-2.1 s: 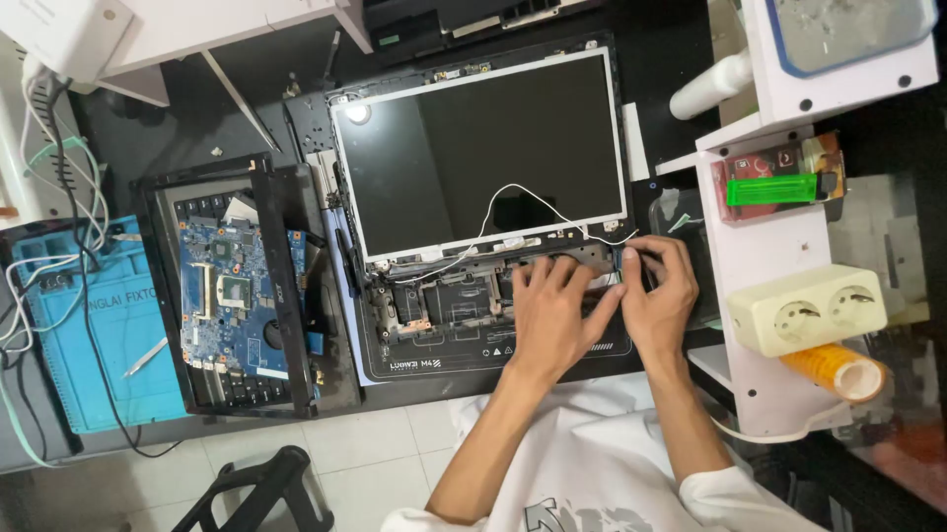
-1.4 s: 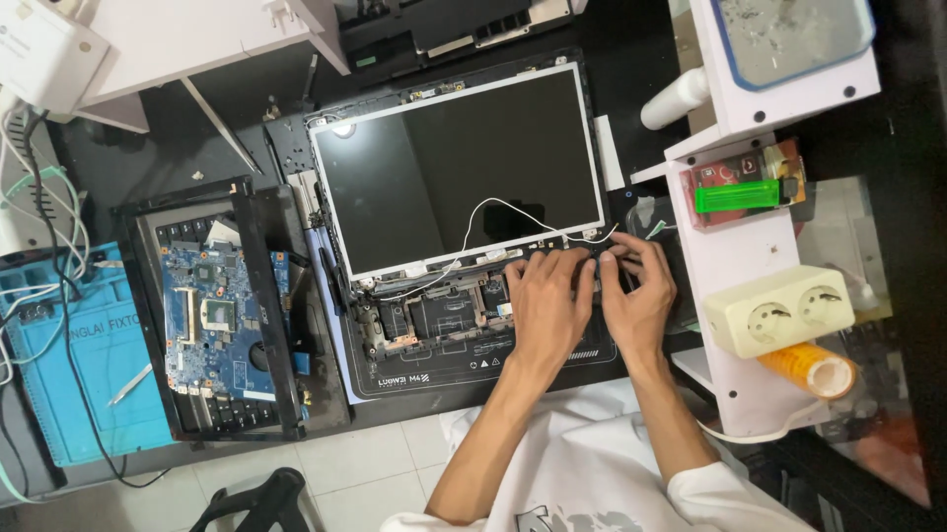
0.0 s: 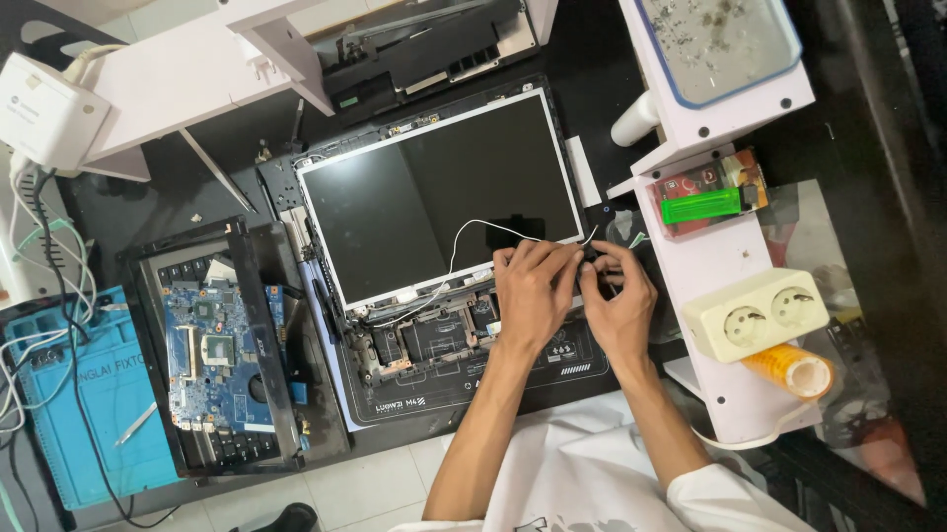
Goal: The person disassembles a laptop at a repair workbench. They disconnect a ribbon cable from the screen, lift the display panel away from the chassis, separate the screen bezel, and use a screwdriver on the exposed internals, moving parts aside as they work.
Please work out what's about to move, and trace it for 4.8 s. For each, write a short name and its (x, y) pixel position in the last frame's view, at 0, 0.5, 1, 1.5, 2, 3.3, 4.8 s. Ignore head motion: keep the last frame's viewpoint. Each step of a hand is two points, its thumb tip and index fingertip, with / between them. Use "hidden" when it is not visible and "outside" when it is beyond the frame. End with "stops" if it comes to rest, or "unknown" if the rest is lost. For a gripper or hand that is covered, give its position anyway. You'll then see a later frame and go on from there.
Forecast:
thin black antenna wire: hidden hidden hidden hidden (562, 237) (555, 216) (541, 188)
left hand: (575, 258)/(576, 248) (576, 255)/(576, 247) (570, 248)/(569, 243) (563, 272)/(561, 268) (559, 253)/(555, 243) (549, 202)/(554, 198) (532, 190)/(536, 183)
right hand: (588, 266)/(597, 243) (585, 267)/(595, 245) (584, 266)/(593, 245) (590, 253)/(584, 234) (566, 240)/(571, 230) (554, 247)/(557, 230) (559, 196)/(562, 163)

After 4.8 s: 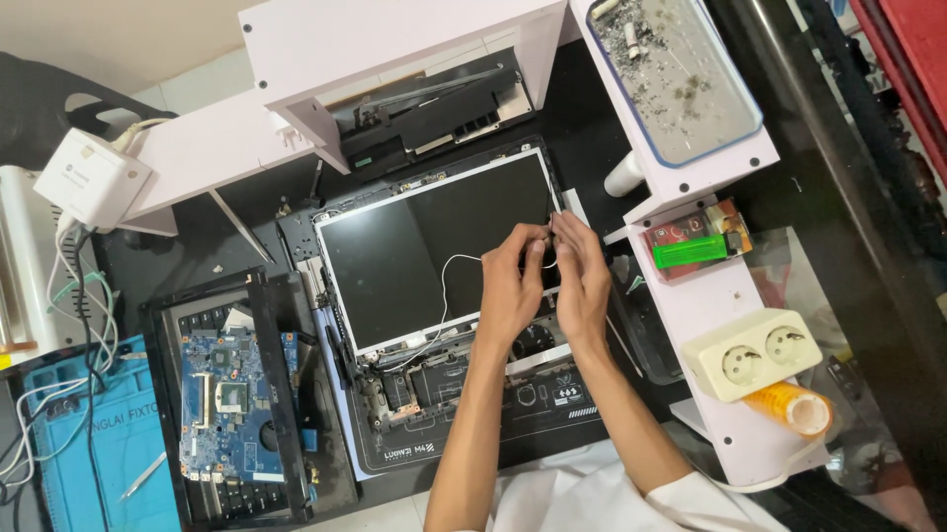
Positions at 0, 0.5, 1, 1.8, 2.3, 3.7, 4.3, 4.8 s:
thin black antenna wire: (547, 236) (539, 228) (536, 227) (535, 221) (529, 219) (507, 213) (463, 256) (255, 359)
left hand: (540, 239)/(543, 232) (535, 240)/(541, 227) (531, 243)/(537, 230) (531, 244)/(534, 238) (532, 247)/(536, 236) (526, 243)/(522, 221) (458, 287)/(456, 267) (253, 395)/(218, 383)
right hand: (565, 243)/(566, 213) (545, 205)/(550, 181) (535, 198)/(543, 182) (543, 190)/(542, 176) (532, 163)/(534, 154) (510, 190)/(509, 188) (510, 193)/(502, 181) (508, 195)/(501, 185)

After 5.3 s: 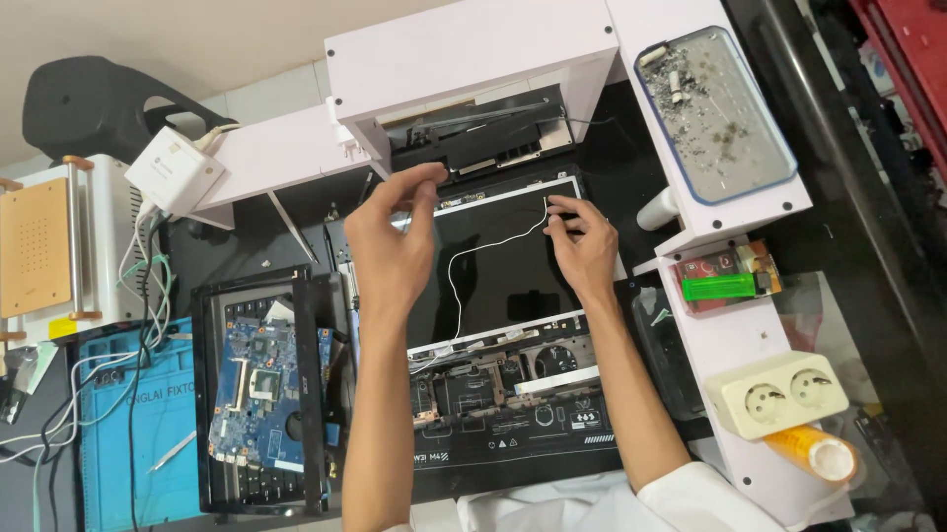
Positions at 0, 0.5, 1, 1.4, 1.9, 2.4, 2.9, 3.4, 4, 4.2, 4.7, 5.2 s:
thin white antenna wire: (476, 248) (484, 242) (481, 242) (478, 248) (462, 259) (454, 288) (454, 288) (454, 288) (465, 298) (473, 292) (487, 319) (518, 347)
thin black antenna wire: (481, 151) (532, 94) (538, 99) (520, 105) (530, 97) stops
left hand: (429, 185)/(436, 166) (455, 119)/(469, 109) (484, 123)/(493, 117) (471, 141)/(474, 106) (364, 270)/(369, 262) (372, 384)/(379, 369) (398, 389)/(389, 380) (382, 390)/(377, 377) (384, 375)/(381, 368) (380, 370)/(375, 366) (383, 362)/(383, 359) (377, 358)/(378, 357)
right hand: (555, 218)/(553, 198) (559, 216)/(562, 183) (559, 217)/(557, 192) (561, 218)/(558, 198) (553, 225)/(551, 208) (432, 378)/(419, 361) (437, 379)/(436, 375) (438, 383)/(442, 381) (435, 386)/(438, 383) (427, 381)/(433, 370) (420, 374)/(405, 341) (416, 378)/(410, 352)

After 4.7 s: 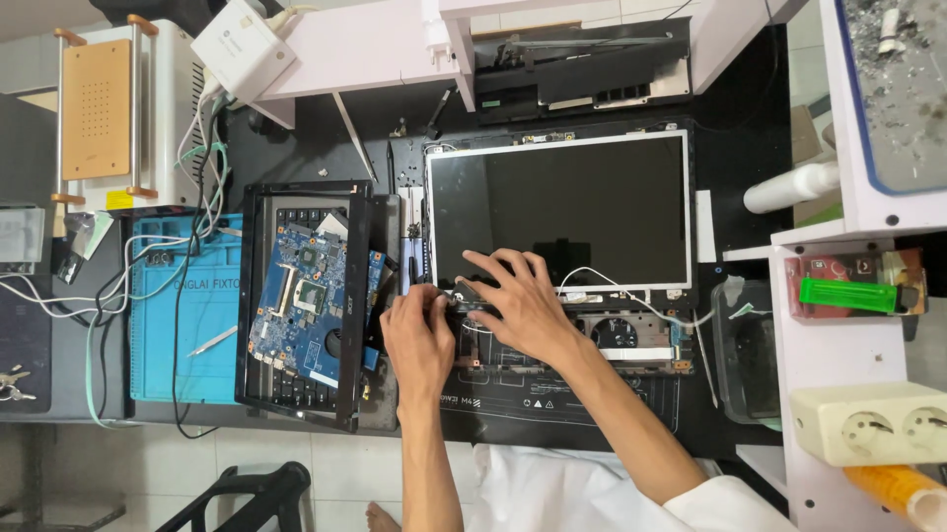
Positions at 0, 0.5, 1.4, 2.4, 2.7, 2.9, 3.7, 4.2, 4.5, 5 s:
thin white antenna wire: (584, 269) (613, 307) (605, 314) (621, 316) (522, 337) (530, 335) (566, 326) (564, 330) (559, 340) (560, 343)
left hand: (438, 299)/(438, 296) (431, 294)/(433, 292) (432, 314)/(432, 303) (443, 309)/(444, 297) (462, 311)/(455, 305) (471, 304)/(460, 294) (462, 326)/(478, 296) (468, 318)/(480, 296) (479, 321)/(490, 299) (500, 314)/(505, 303)
right hand: (474, 319)/(464, 281) (468, 322)/(467, 294) (470, 323)/(460, 291) (481, 326)/(464, 285) (536, 321)/(518, 273) (540, 321)/(524, 282) (534, 320)/(538, 308) (537, 312)/(543, 309) (542, 307)/(545, 306) (542, 302)/(545, 295)

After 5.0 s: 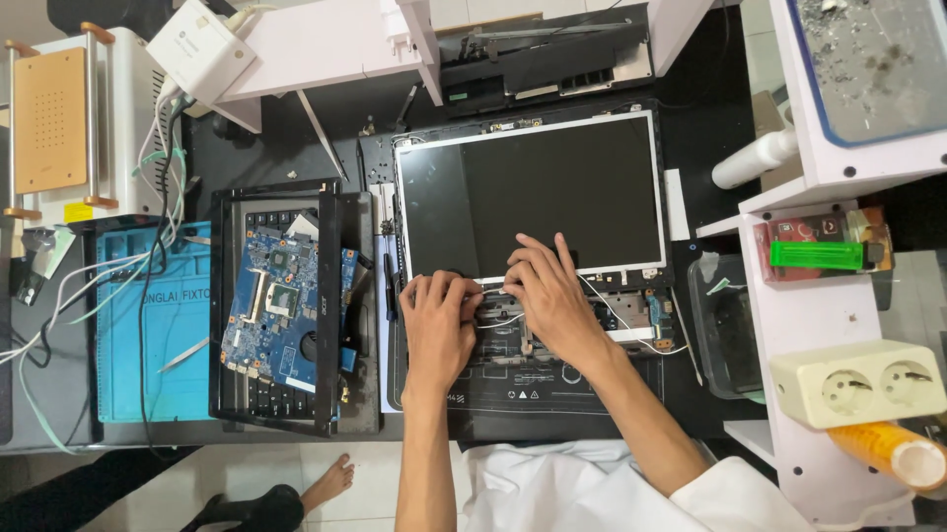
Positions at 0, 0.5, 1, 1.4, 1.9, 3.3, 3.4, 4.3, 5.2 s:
thin white antenna wire: (516, 318) (571, 319) (571, 319) (571, 319) (571, 319) (436, 343) (433, 341) (429, 357) (430, 354)
left hand: (468, 303)/(473, 291) (470, 359)/(487, 288) (471, 309)/(484, 290) (531, 300)/(530, 291) (521, 299)/(533, 287) (426, 338)/(424, 316) (432, 333)/(426, 316) (405, 325)/(404, 322) (379, 314)/(379, 318)
right hand: (510, 287)/(513, 280) (573, 297)/(577, 280) (581, 289)/(578, 281) (578, 289)/(574, 279) (572, 297)/(576, 284) (455, 321)/(450, 306) (447, 320)/(443, 308) (436, 314)/(434, 300) (436, 313)/(431, 301)

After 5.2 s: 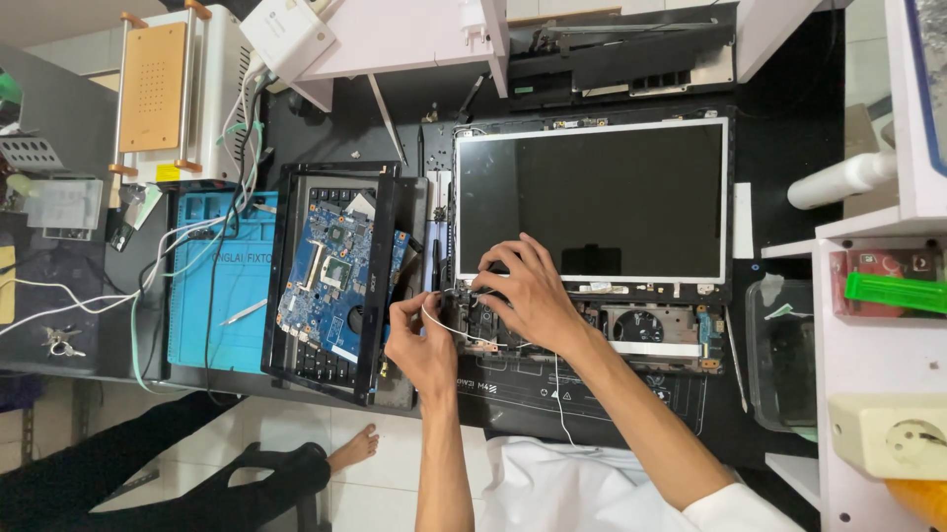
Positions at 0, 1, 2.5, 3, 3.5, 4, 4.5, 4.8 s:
thin white antenna wire: (481, 341) (442, 383) (478, 269) (458, 317) (328, 342) (454, 396) stops
left hand: (429, 295)/(428, 300) (431, 268)/(431, 274) (486, 285)/(475, 286) (466, 284)/(453, 269) (372, 201)/(370, 189) (300, 287)/(300, 267) (488, 275)/(468, 248) (476, 262)/(453, 241)
right hand: (484, 302)/(481, 289) (480, 301)/(479, 288) (488, 295)/(481, 276) (485, 295)/(486, 277) (640, 228)/(647, 206) (680, 242)/(734, 188) (683, 244)/(742, 186) (701, 224)/(742, 189)

